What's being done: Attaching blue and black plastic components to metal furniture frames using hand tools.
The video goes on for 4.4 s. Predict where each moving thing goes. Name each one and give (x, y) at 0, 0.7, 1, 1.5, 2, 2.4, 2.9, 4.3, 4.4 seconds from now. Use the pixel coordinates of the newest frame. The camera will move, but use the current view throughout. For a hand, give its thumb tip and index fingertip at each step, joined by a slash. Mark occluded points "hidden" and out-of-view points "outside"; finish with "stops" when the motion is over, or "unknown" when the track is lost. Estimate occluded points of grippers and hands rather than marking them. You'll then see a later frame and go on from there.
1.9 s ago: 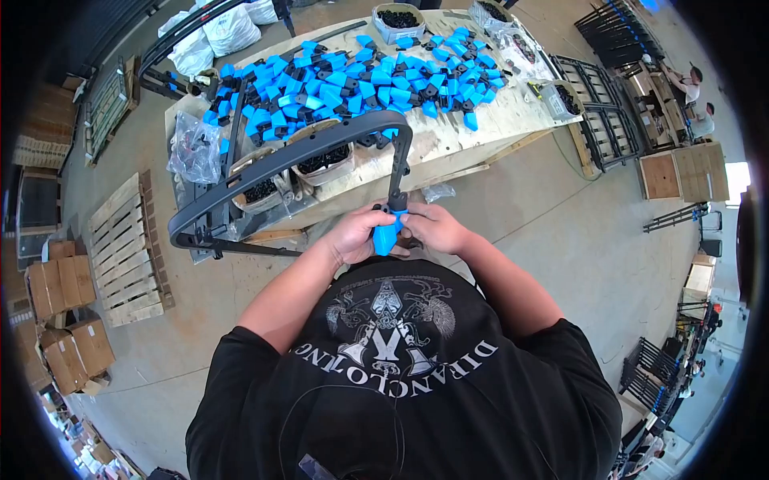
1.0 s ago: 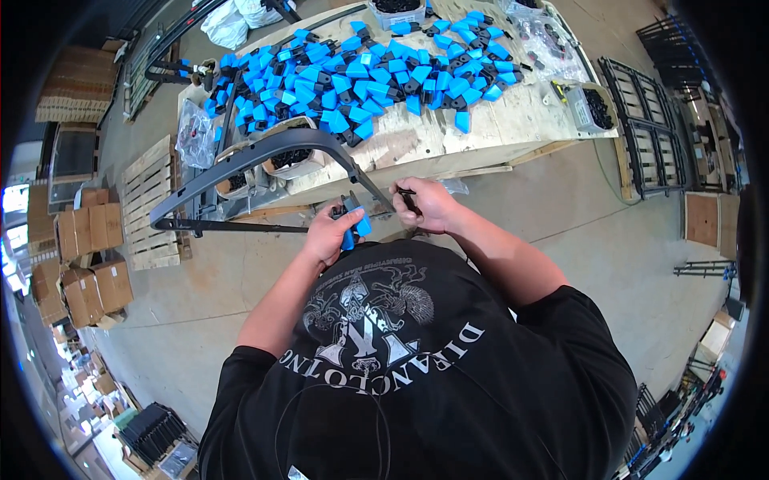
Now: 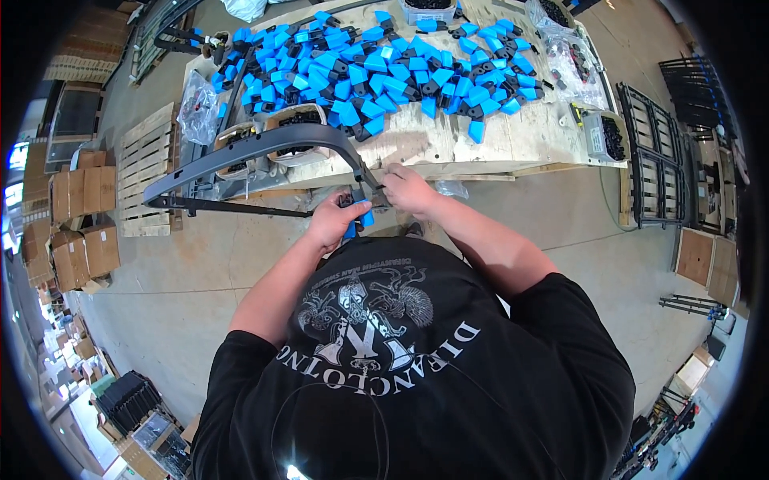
blue and black plastic foot: (364, 211) (359, 205) (361, 207) (360, 193) (363, 195) (362, 194) (352, 187) (356, 182) (356, 180)
blue and black plastic foot: (348, 223) (346, 218) (350, 220) (350, 213) (350, 215) (350, 217) hidden (342, 208) (342, 210)
left hand: (369, 203)/(360, 196) (368, 200)/(364, 195) (372, 203)/(369, 199) (370, 200)/(366, 188) (369, 199)/(364, 188) (369, 197)/(366, 190) (366, 209)/(367, 195) (353, 170)/(355, 186) (354, 169)/(355, 185)
right hand: (383, 181)/(379, 184) (380, 167)/(378, 169) (390, 175)/(386, 174) (379, 170)/(376, 174) (374, 170)/(375, 179) (374, 168)/(373, 184) (370, 168)/(356, 203) (370, 181)/(380, 176) (369, 181)/(378, 176)

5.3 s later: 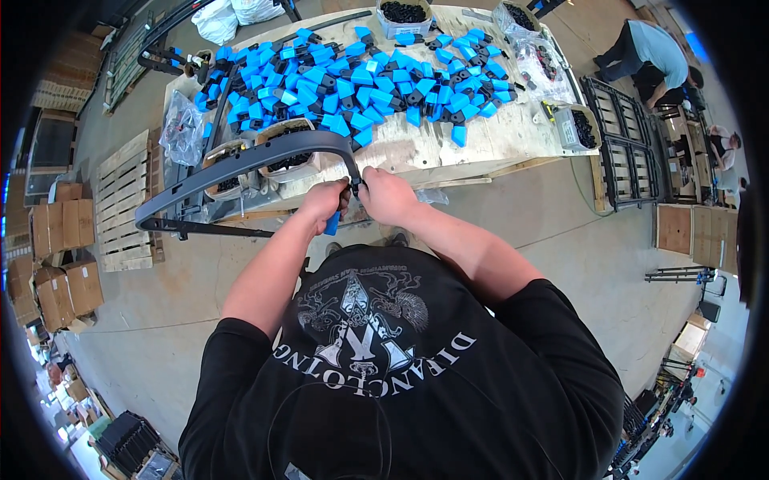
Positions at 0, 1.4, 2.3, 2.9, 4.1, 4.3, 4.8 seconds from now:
blue and black plastic foot: (333, 221) (336, 221) (262, 249) (213, 269) (205, 247) (203, 245) (203, 240)
left hand: (347, 180)/(347, 197) (346, 181)/(346, 193) (354, 224)/(349, 210) (195, 232)/(207, 245) (184, 240)/(191, 235) (180, 237)/(185, 238) (180, 232)/(185, 233)
right hand: (363, 190)/(372, 183) (363, 190)/(371, 183) (363, 187)/(351, 209) (222, 258)/(226, 256) (199, 256)/(210, 249) (198, 256)/(208, 248) (198, 253)/(208, 240)

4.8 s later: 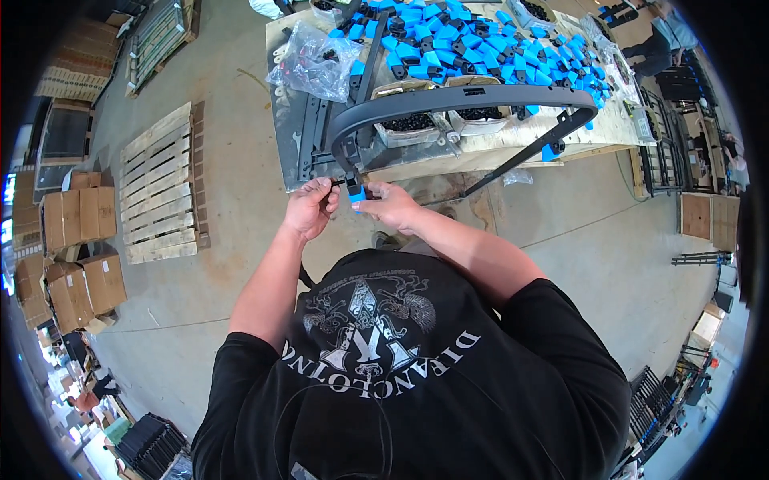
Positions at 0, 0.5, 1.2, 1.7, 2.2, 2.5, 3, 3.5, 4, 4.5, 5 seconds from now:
small black nut: hidden hidden hidden hidden (372, 201) (363, 200) (364, 178) (363, 177) hidden hidden hidden
left hand: (327, 179)/(333, 182) (329, 180)/(335, 182) (343, 191)/(339, 184) (384, 224)/(385, 204) (373, 211)/(370, 198) (366, 208)/(361, 190) (346, 184)/(339, 188) stops
right hand: (355, 207)/(358, 196) (354, 202)/(357, 197) (357, 203)/(357, 198) (394, 152)/(367, 174) (380, 193)/(372, 198) (372, 197)/(367, 201) (364, 178)/(362, 178) (364, 180)/(363, 175) (362, 172)/(366, 181) stops

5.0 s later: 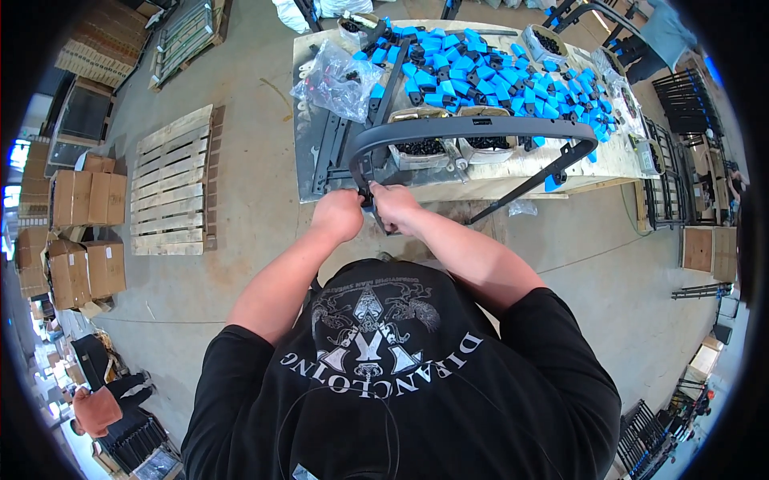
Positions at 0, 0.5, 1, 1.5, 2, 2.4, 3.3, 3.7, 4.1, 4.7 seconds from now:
yellow and black T-handle hex key: hidden hidden (380, 192) (406, 217) (325, 270) (336, 200) (346, 191) (344, 195) stops
silver ratchet wrench: hidden (445, 147) (417, 215) (465, 197) (461, 207) (488, 219) (476, 269) (471, 273) (474, 274) (418, 223)
left hand: (360, 200)/(352, 208) (362, 199)/(354, 207) (394, 193)/(391, 183) (423, 222)/(402, 209) (332, 263)/(321, 267) (333, 192)/(334, 197) (344, 182)/(346, 187) (343, 188)/(344, 191) (345, 188)/(345, 191) (342, 188)/(337, 186)
right hand: (372, 185)/(377, 196) (447, 167)/(457, 151) (429, 233)/(429, 207) (460, 211)/(455, 204) (461, 216)/(460, 203) (481, 232)/(487, 226) (466, 278)/(477, 275) (462, 281)/(473, 278) (463, 282)/(473, 279) (412, 232)/(414, 237)

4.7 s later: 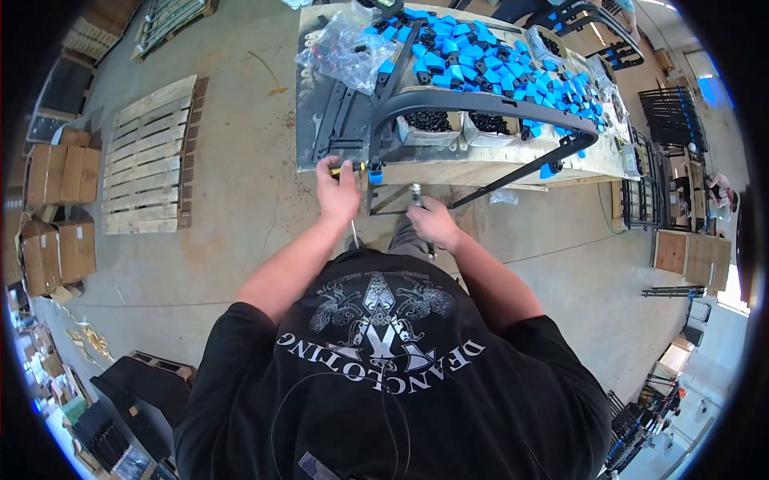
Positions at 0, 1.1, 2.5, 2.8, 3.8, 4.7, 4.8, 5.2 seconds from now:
yellow and black T-handle hex key: (347, 172) (357, 168) (357, 163) (365, 160) (359, 167) (353, 170) (360, 167) (353, 170)
silver ratchet wrench: (419, 204) hidden (411, 206) (420, 197) (399, 203) (392, 191) (399, 201) (393, 201)
left hand: (350, 162)/(343, 160) (363, 163)/(355, 162) (367, 161)/(357, 162) (372, 157)/(362, 160) (367, 161)/(358, 165) stops
right hand: (413, 212)/(414, 217) (388, 191)/(394, 190) (391, 185)/(394, 192) (397, 180)/(398, 191) (385, 196)/(385, 200) (385, 195)/(395, 190) (385, 200)/(394, 197) (378, 205)/(391, 200)

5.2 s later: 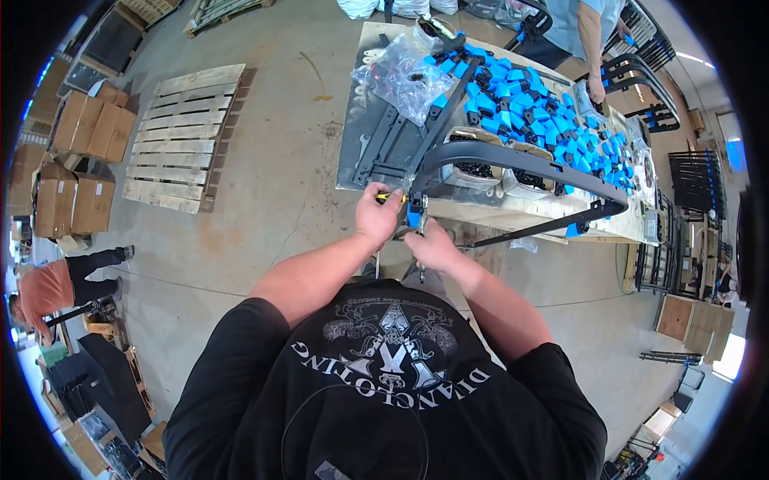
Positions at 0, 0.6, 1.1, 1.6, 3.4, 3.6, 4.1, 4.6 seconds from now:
yellow and black T-handle hex key: (388, 197) (380, 203) (376, 199) (341, 196) (579, 228) (581, 225) (582, 235) (579, 232)
silver ratchet wrench: (422, 235) (419, 231) (416, 228) (490, 264) (569, 253) (570, 250) (568, 252) (551, 235)
left hand: (400, 191)/(391, 194) (394, 218)/(384, 208) (395, 213)/(388, 218) (361, 195)/(355, 202) (579, 237)/(575, 236) (580, 235)/(576, 235) (580, 238)/(572, 232) (556, 243)/(548, 232)
right hand: (408, 237)/(420, 233) (409, 249)/(424, 234) (408, 241)/(420, 231) (478, 272)/(479, 268) (585, 219)/(578, 223) (584, 221)/(578, 223) (587, 223)/(577, 229) (585, 220)/(576, 233)

